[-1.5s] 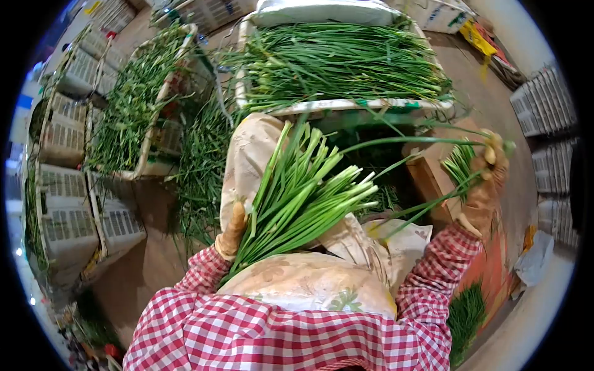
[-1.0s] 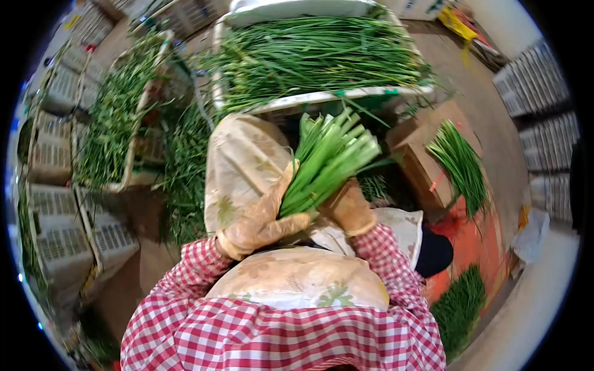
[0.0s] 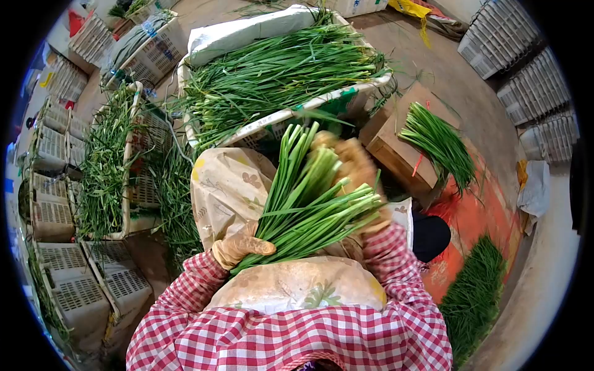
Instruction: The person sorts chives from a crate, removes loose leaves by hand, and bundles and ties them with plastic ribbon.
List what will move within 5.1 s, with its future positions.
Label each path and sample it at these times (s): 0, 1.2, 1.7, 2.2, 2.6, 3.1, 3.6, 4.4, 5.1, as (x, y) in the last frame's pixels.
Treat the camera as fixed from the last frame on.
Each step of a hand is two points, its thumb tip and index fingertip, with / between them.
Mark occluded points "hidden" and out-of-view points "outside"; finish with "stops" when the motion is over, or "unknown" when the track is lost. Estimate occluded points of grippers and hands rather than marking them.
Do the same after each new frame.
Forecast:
bunch of chives: (304, 211) (268, 222) (254, 219) (268, 223) (258, 217) (273, 219) (258, 211) (270, 214) (266, 213)
left hand: (271, 250)/(291, 218) (253, 257)/(255, 233) (243, 248)/(234, 225) (242, 254)/(240, 234) (236, 248)/(239, 231) (256, 253)/(260, 232) (245, 248)/(250, 223) (260, 243)/(263, 222) (250, 242)/(253, 219)
right hand: (358, 143)/(333, 136) (360, 149)/(367, 148) (313, 197)/(312, 191) (303, 202)/(298, 195) (384, 138)/(364, 134) (338, 126)/(332, 135) (309, 224)/(313, 214) (325, 185)/(333, 164) (299, 204)/(320, 166)

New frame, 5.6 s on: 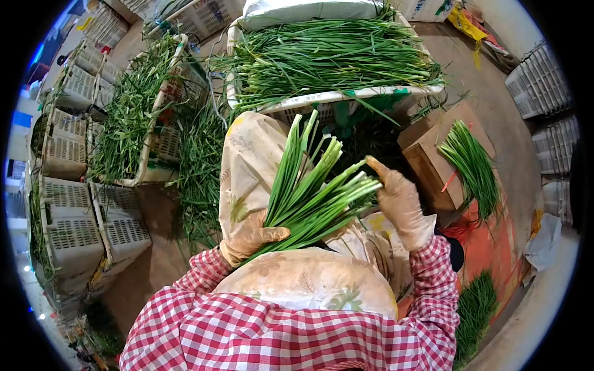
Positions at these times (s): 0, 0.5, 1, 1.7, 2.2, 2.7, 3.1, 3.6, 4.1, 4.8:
bunch of chives: (311, 199) (319, 205) (321, 203) (311, 195) (301, 201) (305, 171) (408, 115) (437, 177) (380, 162) (363, 167)
left hand: (288, 230)/(298, 210) (293, 242)/(301, 216) (288, 244)/(301, 217) (289, 238)/(297, 215) (276, 225)/(288, 209) (297, 191)/(301, 170) (374, 228)/(385, 160) (363, 134)/(374, 143) (345, 135)/(376, 120) (365, 100)/(381, 79)
right hand: (378, 181)/(377, 156) (342, 164)/(350, 159) (343, 149)/(341, 117) (403, 122)/(399, 132) (452, 181)/(439, 187) (329, 207)/(330, 182) (395, 131)/(384, 117) (438, 205)/(411, 172) (377, 195)/(363, 171) (381, 156)/(376, 150)

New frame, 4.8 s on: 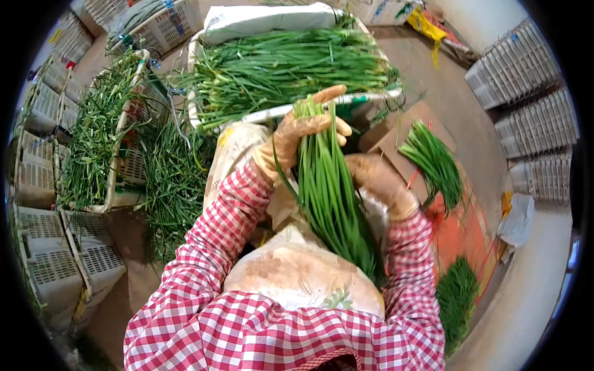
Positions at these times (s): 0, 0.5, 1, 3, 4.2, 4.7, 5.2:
bunch of chives: (327, 181) (331, 148) (246, 29) (309, 65) (455, 159) (441, 156) (436, 143)
left hand: (325, 119)/(340, 94) (313, 85)/(317, 89) outside (347, 127)/(357, 122) (382, 161)/(379, 168) (367, 172)/(365, 177) (432, 150)/(438, 137)
right hand: (343, 167)/(338, 161) (304, 187)/(316, 168) (369, 190)/(377, 174) (360, 136)/(366, 129) (453, 163)/(461, 140) (421, 168)/(436, 134) (423, 148)/(437, 125)

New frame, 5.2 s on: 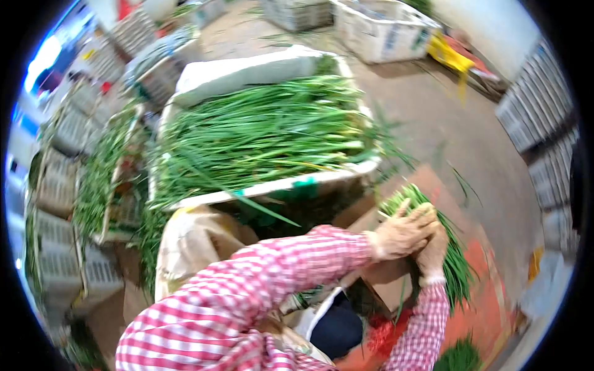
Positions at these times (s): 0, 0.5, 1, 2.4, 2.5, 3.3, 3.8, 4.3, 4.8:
bunch of chives: (429, 234) (434, 238) (431, 241) (434, 255) stops
bunch of chives: hidden hidden (290, 133) (284, 106) (285, 114) (135, 151) (165, 236) (252, 289) (195, 292)
left hand: (417, 247)/(430, 227) (420, 240)/(435, 212) (308, 152)/(303, 105) (279, 124)/(290, 109) (276, 139)/(287, 111) (111, 121)/(130, 106) (171, 261)/(251, 292) (205, 290)/(262, 321) (160, 248)/(220, 263)
right hand: (409, 241)/(434, 208) (404, 245)/(440, 216) (405, 247)/(441, 217) (288, 124)/(302, 117) (283, 107)/(291, 99) (176, 263)/(193, 160) (145, 246)/(120, 186) (279, 285)/(289, 278) outside

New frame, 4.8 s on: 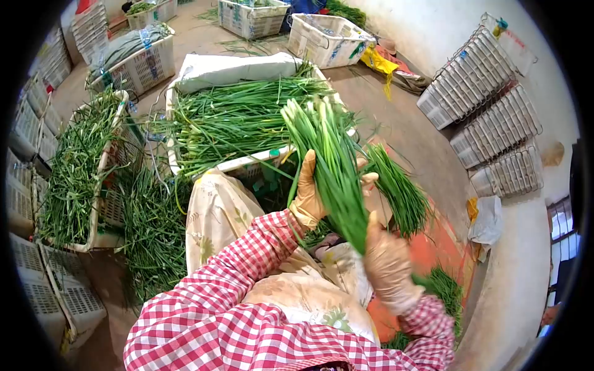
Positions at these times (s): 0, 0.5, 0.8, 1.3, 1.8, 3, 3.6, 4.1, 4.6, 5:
bunch of chives: (336, 176) (281, 145) (249, 237) (246, 236) (256, 244) (225, 248) (237, 249) (244, 256) (246, 252) (247, 252)
left hand: (307, 153)/(353, 149) (260, 167)/(274, 169) (237, 260)/(245, 255) (233, 267)/(239, 256) (239, 264)/(245, 248) (206, 280)/(210, 283) (213, 276)/(218, 281) (220, 276)/(227, 264) (219, 259)/(237, 250) (217, 257)/(233, 251)
right hand: (379, 240)/(382, 208) (369, 211)/(307, 177) (334, 177)/(298, 172) (326, 210)/(325, 201) (357, 169)/(355, 158) (337, 197)/(337, 191) (337, 163)/(340, 161) (256, 214)/(222, 188) (289, 215)/(279, 221) (379, 166)/(364, 161)

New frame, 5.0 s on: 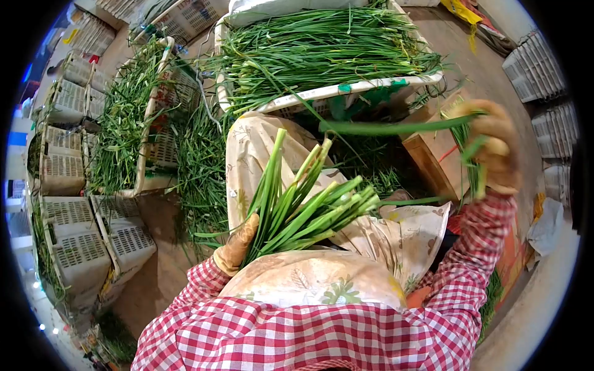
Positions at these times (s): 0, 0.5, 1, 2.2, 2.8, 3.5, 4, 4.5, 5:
bunch of chives: (295, 209) (295, 206) (276, 205) (278, 202) (284, 196) (309, 187) (293, 204) (292, 194) (299, 197)
left hand: (256, 214)/(280, 204) (257, 207)/(280, 198) (241, 179)/(283, 187) (225, 192)/(273, 183) (269, 193)/(292, 180) (272, 193)/(289, 189) (234, 185)/(290, 181) (220, 210)/(278, 190) (218, 198)/(269, 179)
right hand: (480, 134)/(460, 121) (361, 142)/(362, 132) (293, 222)/(299, 220) (414, 141)/(414, 136) (298, 192)/(307, 187) (280, 223)/(283, 220) (419, 209)/(407, 202) (332, 200)/(336, 209) (424, 161)/(415, 171)

